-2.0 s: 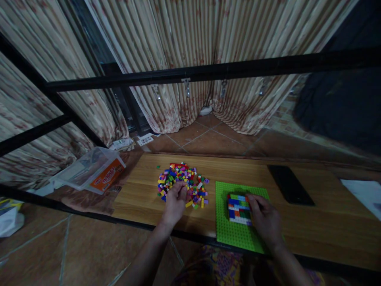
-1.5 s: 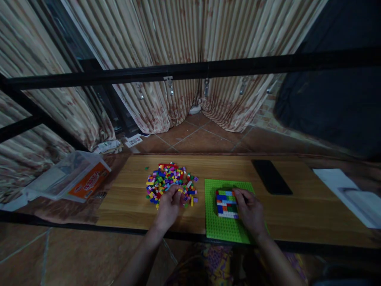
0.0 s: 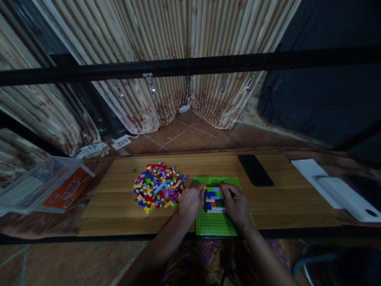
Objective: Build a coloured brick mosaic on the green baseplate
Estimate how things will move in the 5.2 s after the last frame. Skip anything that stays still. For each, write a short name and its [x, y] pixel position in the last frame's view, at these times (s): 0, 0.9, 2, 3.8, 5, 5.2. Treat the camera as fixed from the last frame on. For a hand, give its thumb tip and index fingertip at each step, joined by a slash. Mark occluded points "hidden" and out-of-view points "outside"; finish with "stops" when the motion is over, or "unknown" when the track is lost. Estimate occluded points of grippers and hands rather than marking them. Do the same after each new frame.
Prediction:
left hand: [203, 190]/[207, 188] [203, 188]/[207, 194] [203, 206]/[209, 190] [199, 201]/[205, 202] [209, 196]/[207, 197] [206, 192]/[206, 196]

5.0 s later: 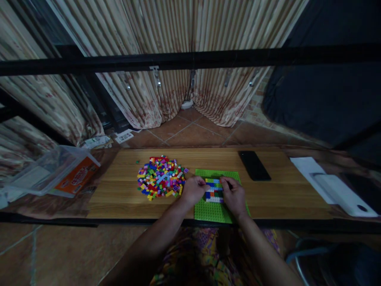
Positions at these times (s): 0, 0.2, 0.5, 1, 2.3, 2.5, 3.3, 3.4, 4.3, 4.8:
left hand: [208, 187]/[206, 188] [206, 183]/[205, 187] [202, 188]/[205, 187] [207, 196]/[206, 182] [216, 204]/[207, 182] [215, 203]/[205, 181] [214, 202]/[209, 181] [214, 202]/[209, 182] [216, 204]/[208, 181] [214, 201]/[206, 181]
right hand: [222, 180]/[219, 180] [229, 177]/[223, 177] [236, 176]/[228, 176] [225, 180]/[222, 178] [226, 181]/[221, 179] [227, 180]/[222, 179] [225, 183]/[224, 179] [225, 183]/[224, 179] [223, 183]/[222, 179] [218, 174]/[216, 172]

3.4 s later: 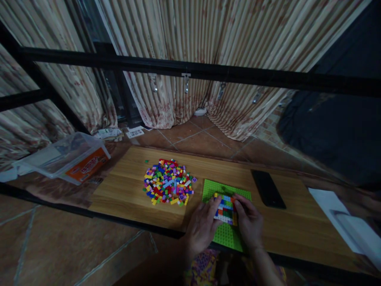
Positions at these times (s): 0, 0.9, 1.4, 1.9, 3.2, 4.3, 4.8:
purple square brick: [195, 180] [195, 180] [195, 180] [192, 178] [237, 212] [234, 209] [233, 210]
right hand: [236, 202]/[235, 197] [234, 202]/[232, 197] [230, 191]/[228, 188] [193, 181]/[191, 180] [238, 212]/[238, 210] [236, 209]/[236, 210] [236, 210]/[236, 210]

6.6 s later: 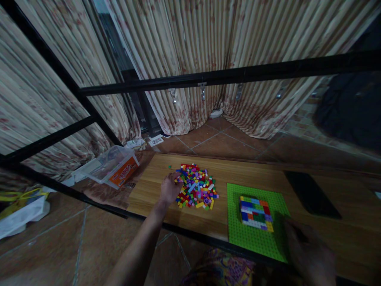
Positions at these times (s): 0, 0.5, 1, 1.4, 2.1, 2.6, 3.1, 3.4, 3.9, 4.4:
pink brick: hidden hidden hidden hidden hidden hidden hidden hidden [193, 164] [251, 209]
left hand: [180, 182]/[181, 175] [181, 178]/[183, 176] [181, 175]/[184, 178] [184, 179]/[187, 177] [188, 173]/[184, 177] [183, 173]/[182, 174] [181, 177]/[182, 171] [192, 170]/[192, 168] [193, 167]/[194, 168] [249, 212]/[253, 212]

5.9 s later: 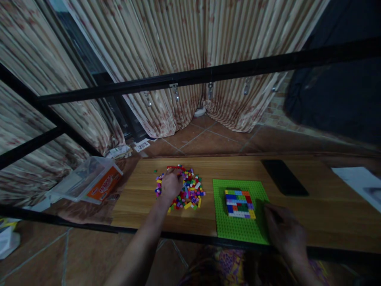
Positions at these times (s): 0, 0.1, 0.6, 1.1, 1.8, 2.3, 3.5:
small lilac brick: hidden [181, 176] [210, 197] [227, 207] [230, 210] [232, 211] hidden
left hand: [181, 177]/[182, 173] [182, 176]/[184, 175] [210, 199]/[212, 199] [227, 209]/[228, 207] [232, 216]/[231, 215] stops

